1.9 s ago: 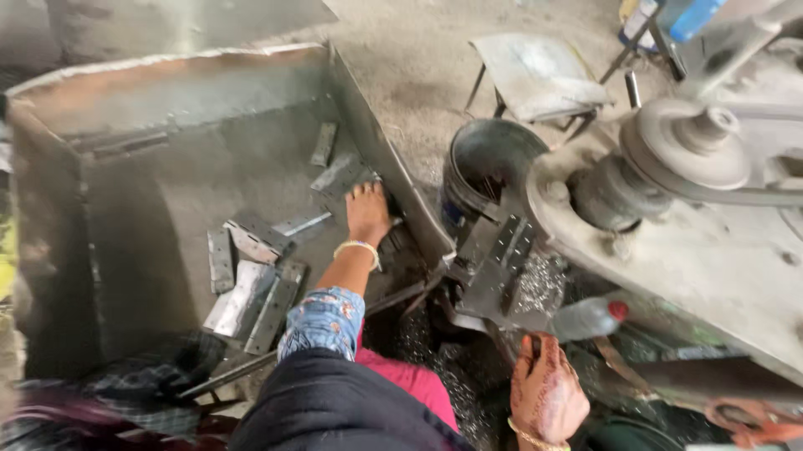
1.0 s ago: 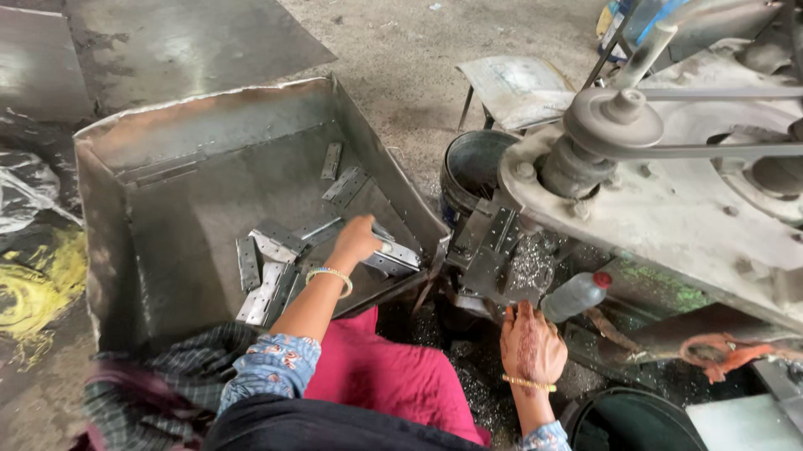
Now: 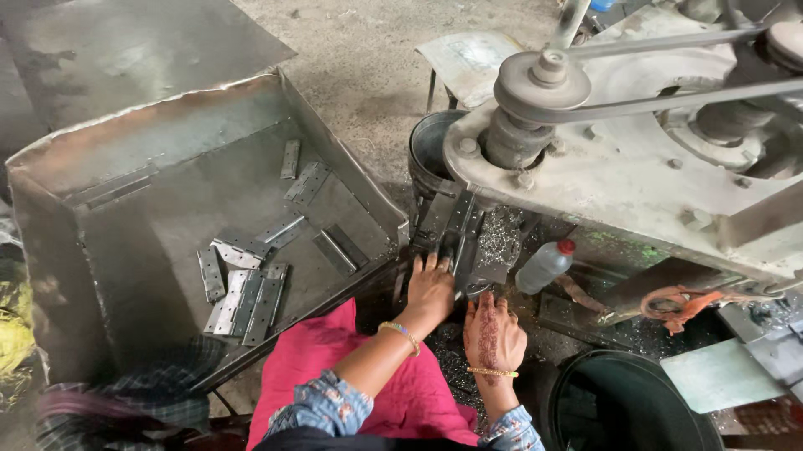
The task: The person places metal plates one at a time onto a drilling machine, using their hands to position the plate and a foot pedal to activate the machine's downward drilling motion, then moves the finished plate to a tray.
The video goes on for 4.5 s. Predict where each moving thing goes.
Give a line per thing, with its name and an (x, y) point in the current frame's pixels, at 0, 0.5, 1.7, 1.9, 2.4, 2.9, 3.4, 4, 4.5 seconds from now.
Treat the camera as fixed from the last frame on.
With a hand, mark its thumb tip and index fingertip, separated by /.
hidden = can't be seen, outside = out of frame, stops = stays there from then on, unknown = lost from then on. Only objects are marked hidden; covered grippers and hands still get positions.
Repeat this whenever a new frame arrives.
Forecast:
steel hinge plate: (437, 254) (442, 244) (443, 215) (441, 220) (441, 227) (444, 218) (446, 203) (441, 251) (462, 225)
bent metal lever handle: (481, 307) (478, 308) (462, 315) (460, 328) (461, 334) (462, 332) (461, 328) (472, 323) (474, 328)
left hand: (444, 287)/(445, 275) (447, 268)/(447, 255) (444, 254)/(442, 243) (442, 256)/(441, 239) (439, 254)/(438, 243) (443, 248)/(445, 239) (449, 231)/(450, 219) (447, 288)/(449, 268) (475, 257)/(470, 253)
right hand: (472, 303)/(487, 301) (471, 306)/(486, 305) (462, 343)/(476, 336) (457, 352)/(468, 346) (464, 357)/(479, 344) (466, 364)/(476, 346) (464, 365)/(475, 347) (481, 326)/(491, 312) (481, 323)/(490, 316)

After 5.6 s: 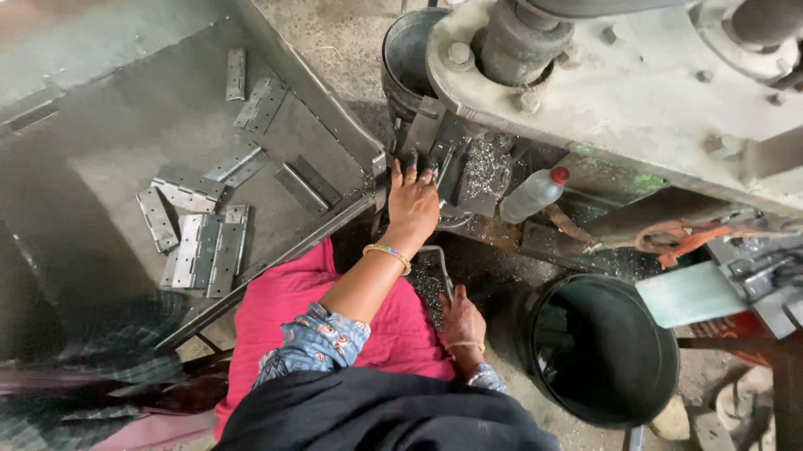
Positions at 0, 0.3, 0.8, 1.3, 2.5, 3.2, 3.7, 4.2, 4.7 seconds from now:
steel hinge plate: (427, 163) (420, 149) (424, 150) (427, 141) hidden hidden hidden hidden hidden
steel hinge plate: (307, 185) (307, 185) (307, 185) (307, 185) (308, 191) (405, 186) (422, 164) (421, 156) (421, 143)
bent metal lever handle: (447, 278) (442, 272) (441, 279) (440, 278) (458, 264) (444, 256) (443, 275) (440, 276) (432, 288)
left hand: (424, 195)/(423, 180) (423, 194)/(423, 179) (430, 187)/(423, 169) (431, 177)/(434, 157) (313, 161)/(294, 163) (409, 189)/(406, 174) (422, 194)/(425, 185) (424, 190)/(419, 184) (427, 180)/(425, 166)
right hand: (440, 295)/(456, 287) (442, 293)/(453, 285) (438, 298)/(449, 293) (437, 299)/(448, 292) (462, 259)/(479, 252) (450, 257)/(466, 253) (445, 295)/(457, 296) (444, 301)/(457, 295) (435, 298)/(447, 293)

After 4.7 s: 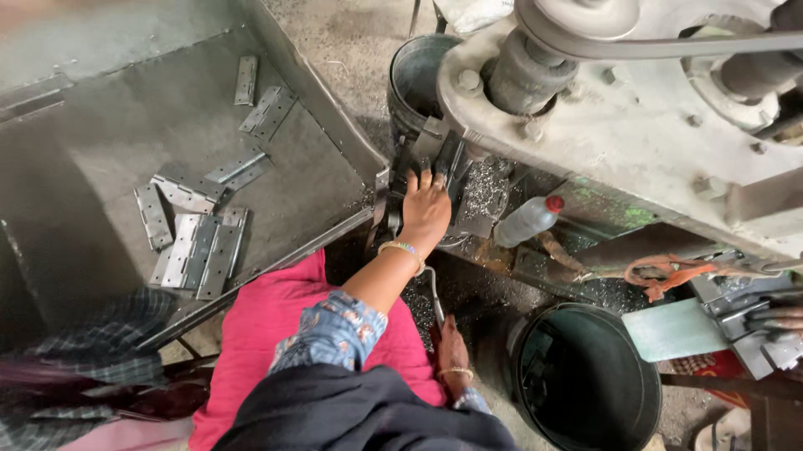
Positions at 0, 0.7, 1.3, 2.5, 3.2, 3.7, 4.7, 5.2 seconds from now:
steel hinge plate: (438, 160) (445, 158) (453, 178) (446, 167) (448, 169) (441, 171) (440, 201) hidden
bent metal lever handle: (437, 303) (445, 304) (460, 294) (443, 301) (446, 295) (446, 298) (457, 302) (480, 295)
left hand: (441, 196)/(440, 183) (448, 186)/(446, 170) (471, 215)/(472, 210) (452, 202)/(445, 183) (446, 206)/(445, 191) (439, 205)/(439, 200) (446, 229)/(442, 212) (275, 107)/(264, 97)
right hand: (439, 313)/(451, 310) (443, 323)/(454, 326) (462, 292)/(479, 281) (453, 310)/(452, 316) (446, 317)/(461, 311) (443, 322)/(458, 318) (455, 321)/(465, 310) (494, 284)/(503, 278)

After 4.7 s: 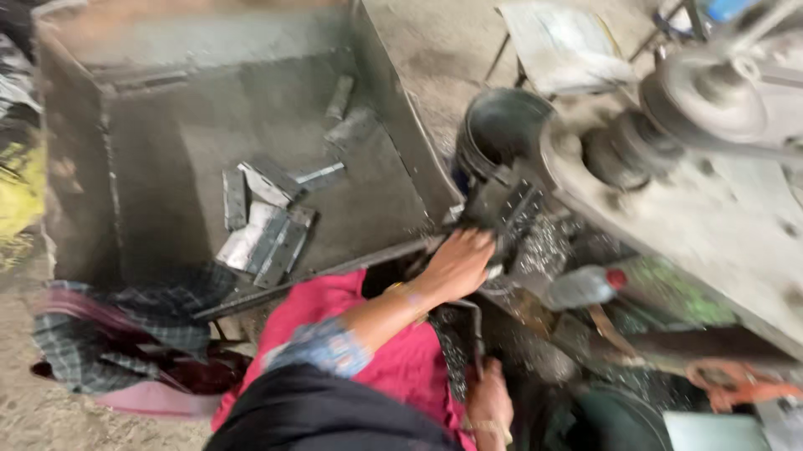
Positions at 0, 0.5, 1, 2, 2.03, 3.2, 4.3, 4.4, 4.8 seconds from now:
folded steel hinge plate: (340, 96) (323, 92) (366, 196) (361, 225) (378, 236) (490, 200) (497, 204) (496, 202) (502, 188)
steel hinge plate: (351, 128) (339, 129) (376, 218) hidden hidden (381, 229) stops
bent metal lever handle: (478, 341) (503, 338) (485, 289) (493, 306) (492, 304) (471, 315) (457, 330) (464, 322) (463, 331)
left hand: (485, 266)/(483, 249) (334, 122)/(326, 111) (352, 208)/(355, 198) (352, 210)/(342, 195) (366, 216)/(357, 200) (468, 236)/(466, 230) (478, 231)/(479, 220) (470, 230)/(472, 222) (481, 221)/(480, 213)
right hand: (474, 360)/(485, 350) (520, 329)/(530, 324) (494, 291)/(508, 290) (488, 316)/(503, 313) (488, 315)/(503, 313) (476, 337)/(471, 351) (455, 359)/(471, 345) (462, 360)/(479, 346) (457, 365)/(477, 345)

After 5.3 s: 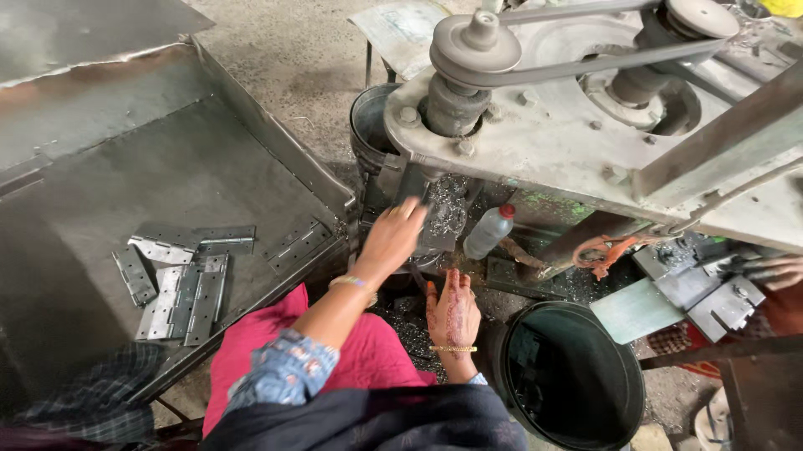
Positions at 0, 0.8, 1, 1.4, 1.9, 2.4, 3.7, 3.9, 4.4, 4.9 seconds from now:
folded steel hinge plate: (412, 190) (398, 194) (392, 212) (400, 204) (399, 194) (398, 186) hidden hidden hidden hidden
steel hinge plate: (299, 246) (299, 246) (299, 246) (299, 246) (299, 246) (299, 246) (294, 243) (295, 243) (258, 245) (398, 232)
bent metal lever handle: (424, 283) (421, 311) (423, 318) (429, 318) (420, 320) (420, 313) (426, 296) (429, 293) (423, 284) (429, 289)
left hand: (411, 226)/(418, 217) (404, 226)/(400, 213) (397, 239)/(396, 226) (404, 235)/(401, 216) (401, 230)/(402, 217) (401, 211)/(401, 195) (316, 257)/(297, 230) (314, 258)/(293, 233) (286, 245)/(279, 242) (406, 266)/(411, 255)
right hand: (431, 288)/(451, 268) (422, 327)/(430, 332) (423, 331)/(432, 332) (421, 336)/(435, 326) (417, 335)/(430, 329) (420, 334)/(433, 324) (431, 291)/(446, 286) stops

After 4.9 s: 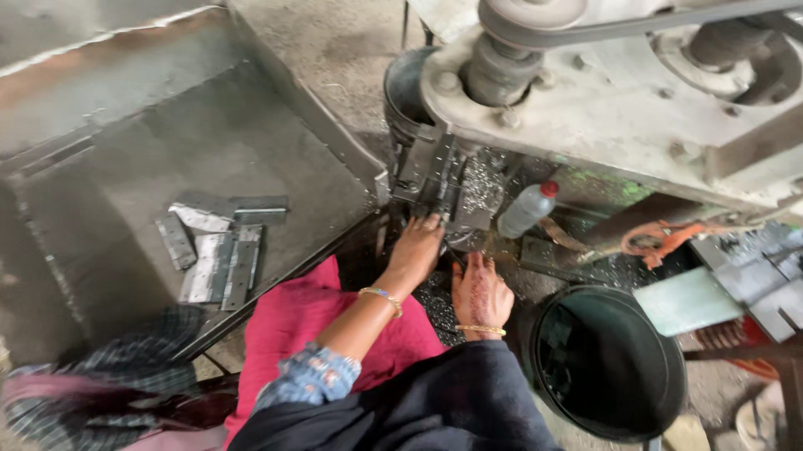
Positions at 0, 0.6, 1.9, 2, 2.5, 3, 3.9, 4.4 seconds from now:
steel hinge plate: (433, 200) (423, 172) (430, 152) (429, 150) (432, 171) (443, 160) (435, 166) (435, 148)
bent metal lever handle: (459, 261) (451, 279) (451, 284) (452, 276) (456, 272) stops
left hand: (436, 236)/(441, 225) (427, 205)/(427, 195) (430, 191)/(432, 186) (433, 181)/(434, 171) (448, 213)/(431, 195) (462, 189)/(458, 191) (436, 203)/(435, 191) (439, 183)/(437, 180)
right hand: (457, 264)/(474, 257) (452, 301)/(463, 292) (455, 309)/(468, 297) (456, 311)/(468, 299) (460, 290)/(474, 275) (461, 288)/(472, 273) (465, 311)/(479, 300) (472, 335)/(488, 324)

